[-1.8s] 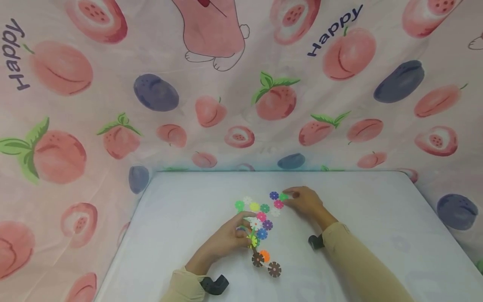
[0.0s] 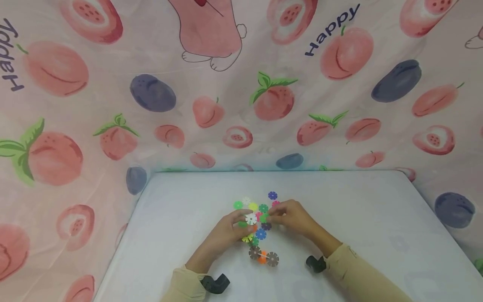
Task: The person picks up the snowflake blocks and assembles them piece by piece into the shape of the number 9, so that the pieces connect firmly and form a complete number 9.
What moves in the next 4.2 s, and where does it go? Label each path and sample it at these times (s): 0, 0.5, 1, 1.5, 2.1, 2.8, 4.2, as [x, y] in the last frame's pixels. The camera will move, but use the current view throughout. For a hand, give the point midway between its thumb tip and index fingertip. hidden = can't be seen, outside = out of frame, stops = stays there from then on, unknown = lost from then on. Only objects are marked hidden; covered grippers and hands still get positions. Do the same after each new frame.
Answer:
light green snowflake block: [264, 217] [262, 219] [262, 223] [262, 222] [261, 221] [249, 217] [252, 220]
white snowflake block: hidden hidden hidden hidden hidden [273, 209] [262, 215]
right hand: [268, 219] [264, 220] [265, 223] [265, 224] [267, 221] [276, 209] [263, 213]

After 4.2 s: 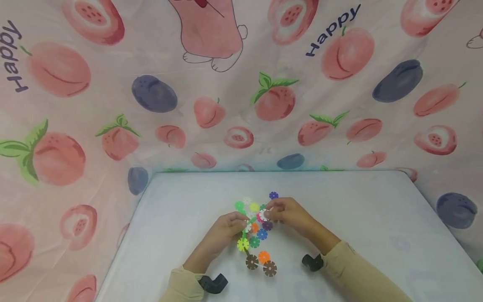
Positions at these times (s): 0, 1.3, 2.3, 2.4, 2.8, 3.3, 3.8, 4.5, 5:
multicolored snowflake block chain: [244, 245] [241, 246] [242, 247] [246, 248] [253, 249] [253, 251] stops
white snowflake block: [263, 215] [260, 217] [259, 218] [259, 218] [255, 216] [253, 216] [253, 217] [251, 217] [250, 220]
pink snowflake block: [277, 204] [277, 204] [277, 204] [277, 204] [277, 204] [277, 204] [278, 205] [279, 211] [278, 214]
right hand: [265, 213] [263, 219] [263, 219] [263, 217] [268, 210] [276, 204] [279, 205] [281, 210] [278, 213]

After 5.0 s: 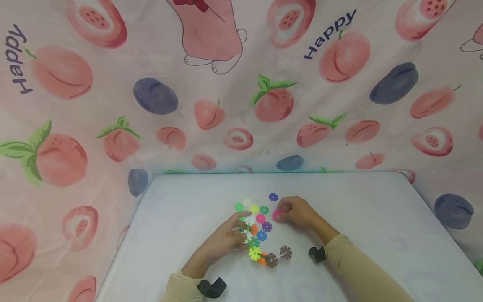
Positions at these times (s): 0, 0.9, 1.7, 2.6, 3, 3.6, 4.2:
multicolored snowflake block chain: [255, 253] [254, 256] [251, 258] [250, 258] [250, 258] [243, 251] [240, 251]
pink snowflake block: [277, 215] [265, 220] [262, 220] [262, 220] [263, 220] [255, 215] [253, 216]
right hand: [277, 214] [266, 219] [265, 222] [266, 223] [266, 224] [265, 231] [261, 255]

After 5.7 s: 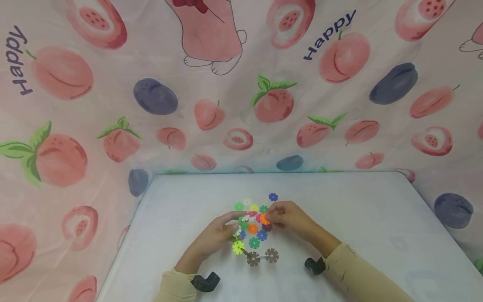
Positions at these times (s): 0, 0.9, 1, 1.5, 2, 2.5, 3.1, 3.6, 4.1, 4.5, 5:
multicolored snowflake block chain: [239, 247] [240, 251] [241, 251] [241, 251] [244, 253] [244, 254] [246, 255] [246, 260] [245, 258] [247, 258] [249, 256]
light green snowflake block: [242, 225] [244, 227] [244, 227] [244, 226] [244, 227] [245, 229] [245, 231] [241, 235] [236, 234] stops
white snowflake block: [245, 217] [249, 220] [250, 220] [250, 221] [251, 222] [252, 223] [249, 221] [243, 224] [237, 223] stops
pink snowflake block: [253, 215] [256, 218] [256, 218] [257, 217] [257, 219] [259, 218] [256, 218] [249, 221] [244, 219] stops
orange snowflake block: [265, 219] [265, 216] [265, 216] [263, 216] [264, 218] [266, 219] [263, 219] [257, 217] [251, 214] stops

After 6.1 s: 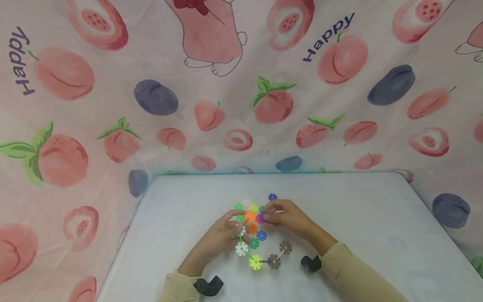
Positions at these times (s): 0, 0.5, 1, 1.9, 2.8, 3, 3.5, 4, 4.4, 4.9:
light green snowflake block: [241, 239] [241, 239] [242, 240] [244, 245] [236, 253] [237, 254] [239, 252] [240, 250] [239, 251] [236, 253]
white snowflake block: [241, 230] [241, 230] [243, 232] [244, 237] [232, 244] [233, 244] [234, 243] [234, 241] [233, 242] [232, 244]
pink snowflake block: [245, 223] [245, 223] hidden hidden [235, 235] [234, 236] [235, 234] [236, 232] [235, 233] [235, 237]
orange snowflake block: [251, 216] [250, 216] [252, 219] [251, 221] [240, 226] [238, 228] [238, 225] [238, 223] [237, 224] [239, 230]
purple snowflake block: [260, 218] [259, 218] [259, 219] [259, 218] [247, 222] [244, 221] [243, 219] [242, 217] [243, 218] [246, 222]
blue snowflake block: [261, 236] [261, 236] [261, 236] [261, 236] [261, 236] [261, 236] [261, 236] [262, 235] [263, 230] [261, 220]
right hand: [264, 216] [263, 218] [261, 221] [261, 223] [260, 220] [260, 224] [263, 233] [263, 234] [264, 227] [262, 217]

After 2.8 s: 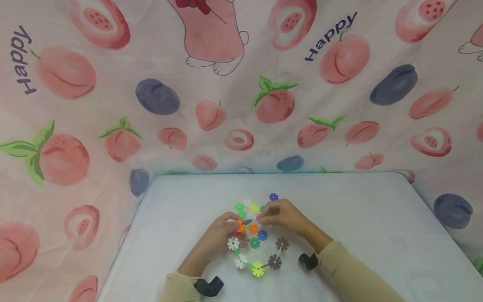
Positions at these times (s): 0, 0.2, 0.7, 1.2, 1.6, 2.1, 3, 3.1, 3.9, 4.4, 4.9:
multicolored snowflake block chain: [258, 268] [261, 266] [264, 262] [264, 259] [263, 260] [260, 268] [255, 275] [255, 276] [250, 277] [251, 270] [248, 268]
blue snowflake block: [263, 235] [263, 235] [263, 235] [263, 235] [264, 230] [262, 220] [258, 224] [258, 224] [257, 229] [254, 224] [248, 219]
right hand: [261, 220] [261, 224] [264, 233] [264, 234] [265, 227] [263, 217] [259, 220] stops

